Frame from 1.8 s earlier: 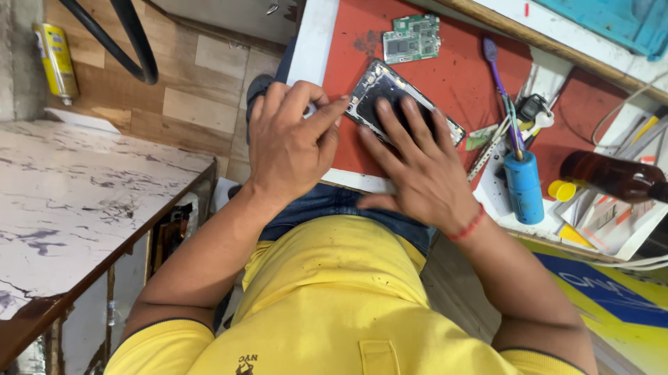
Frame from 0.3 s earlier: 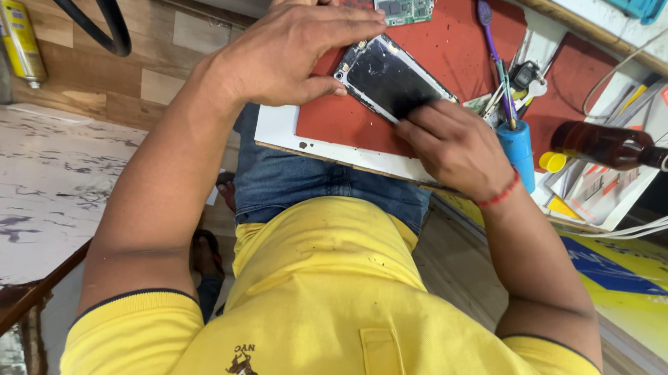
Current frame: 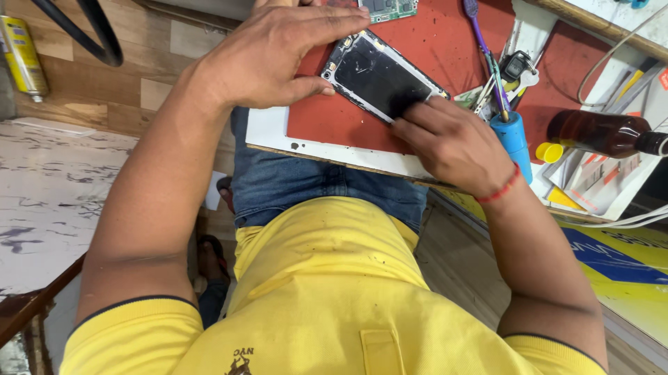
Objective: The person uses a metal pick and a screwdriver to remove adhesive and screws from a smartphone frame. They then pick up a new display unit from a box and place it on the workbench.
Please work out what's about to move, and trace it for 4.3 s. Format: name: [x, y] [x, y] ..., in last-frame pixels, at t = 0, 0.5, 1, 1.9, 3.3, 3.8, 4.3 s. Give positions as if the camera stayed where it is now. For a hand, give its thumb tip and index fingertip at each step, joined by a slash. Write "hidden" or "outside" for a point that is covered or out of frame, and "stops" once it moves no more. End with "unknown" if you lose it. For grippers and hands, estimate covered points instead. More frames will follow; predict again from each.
opened smartphone frame: [384, 80] [382, 86] [386, 92] [383, 100] [378, 97] stops
purple and teal toothbrush: [487, 56] [487, 56] [487, 56] [496, 72] [487, 70] [486, 63] [496, 56]
blue cylindrical rotary tool: [511, 144] [517, 134] [510, 153] [519, 149] [526, 135] stops
left hand: [328, 91]/[365, 16] [321, 96]/[358, 23] [382, 136]/[407, 69] [382, 143]/[395, 78] [381, 142]/[393, 74] [382, 142]/[387, 76] [346, 126]/[327, 67]
right hand: [407, 138]/[393, 123] [448, 153]/[440, 143] [423, 144]/[427, 138] [432, 132]/[434, 126] [416, 152]/[423, 146] [441, 93]/[446, 93] [397, 77]/[408, 68]

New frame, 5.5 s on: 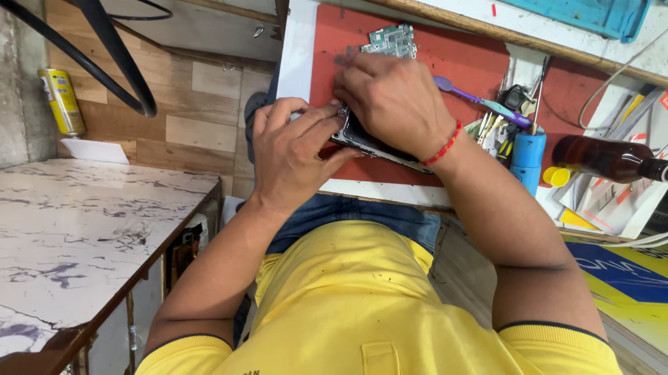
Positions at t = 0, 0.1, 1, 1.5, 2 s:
opened smartphone frame: [381, 141] [375, 134] [385, 139] [465, 106] [520, 121]
left hand: [357, 153]/[341, 120] [358, 154]/[337, 120] [311, 143]/[291, 104] [385, 179]/[332, 96] [408, 252]/[411, 178]
right hand: [346, 92]/[347, 84] [349, 103]/[347, 88] [391, 153]/[394, 126] [477, 126]/[487, 112] [507, 138]/[533, 120]

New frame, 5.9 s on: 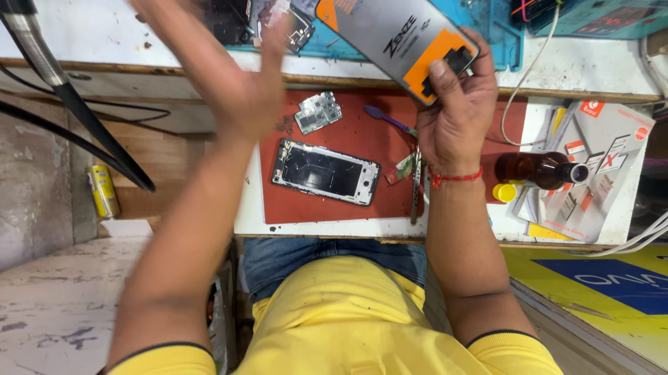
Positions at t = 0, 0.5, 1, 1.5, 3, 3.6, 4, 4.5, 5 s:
opened smartphone frame: [326, 172] [326, 172] [326, 172] [326, 172] [332, 151] [334, 156] [345, 153] [341, 154] [340, 160]
Zenze replacement display: [399, 36] [357, 101] [363, 157] [384, 138] [375, 145] [366, 151] [375, 148] [365, 149] [362, 154]
left hand: outside [323, 105]/[331, 97] [338, 146]/[342, 112] [283, 192]/[298, 127] [282, 123]/[370, 118] [291, 115]/[365, 128] [300, 112]/[364, 121] [304, 114]/[372, 114] [306, 114]/[370, 120]
right hand: [438, 63]/[461, 30] [452, 123]/[378, 114] [394, 184]/[369, 159] [405, 165]/[403, 128] [377, 189]/[397, 137] [373, 188]/[378, 140] [382, 183]/[383, 135] [374, 186]/[377, 136] [375, 189]/[384, 137]

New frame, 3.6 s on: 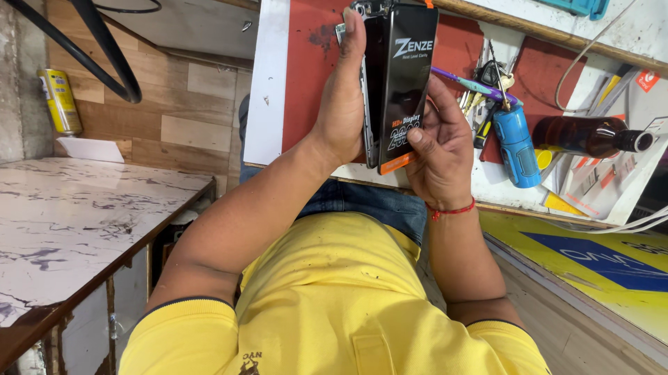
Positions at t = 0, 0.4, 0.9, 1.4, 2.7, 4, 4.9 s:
opened smartphone frame: [376, 85] [386, 86] [379, 87] [377, 93] [370, 105] [324, 82] [320, 103]
Zenze replacement display: [407, 87] [416, 87] [406, 86] [406, 89] [370, 102] hidden hidden
left hand: [344, 19]/[423, 55] [351, 20]/[420, 47] [355, 24]/[428, 41] [358, 24]/[426, 48] [371, 94]/[401, 47] [278, 59]/[343, 28] [283, 103]/[330, 53]
right hand: [408, 132]/[421, 78] [419, 127]/[426, 73] [409, 129]/[420, 73] [410, 132]/[428, 75] [368, 173]/[374, 129] [395, 154]/[407, 133] [394, 143]/[416, 127]

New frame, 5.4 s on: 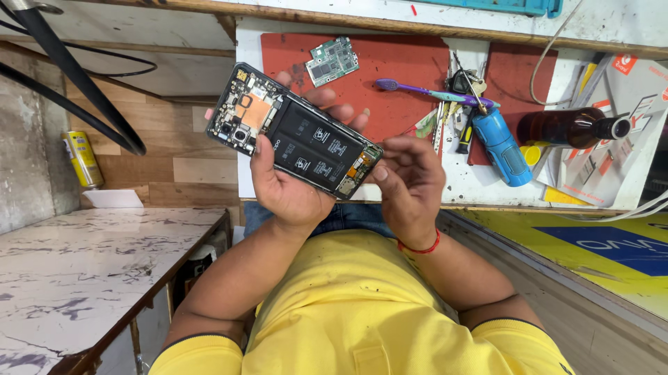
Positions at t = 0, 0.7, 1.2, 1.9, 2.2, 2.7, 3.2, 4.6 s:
opened smartphone frame: [294, 131] [295, 133] [301, 142] [346, 39] [338, 57] [330, 53] stops
left hand: [255, 134]/[285, 80] [266, 133]/[300, 84] [270, 140]/[313, 92] [319, 18]/outside [314, 35]/[367, 2] [306, 39]/outside [312, 48]/[355, 3] [301, 44]/[349, 2]
right hand: [379, 172]/[388, 142] [370, 186]/[386, 162] [373, 190]/[387, 184] [399, 126]/[415, 112] [395, 137]/[405, 131] [391, 135]/[398, 125] [383, 132]/[393, 122] [383, 132]/[389, 125]

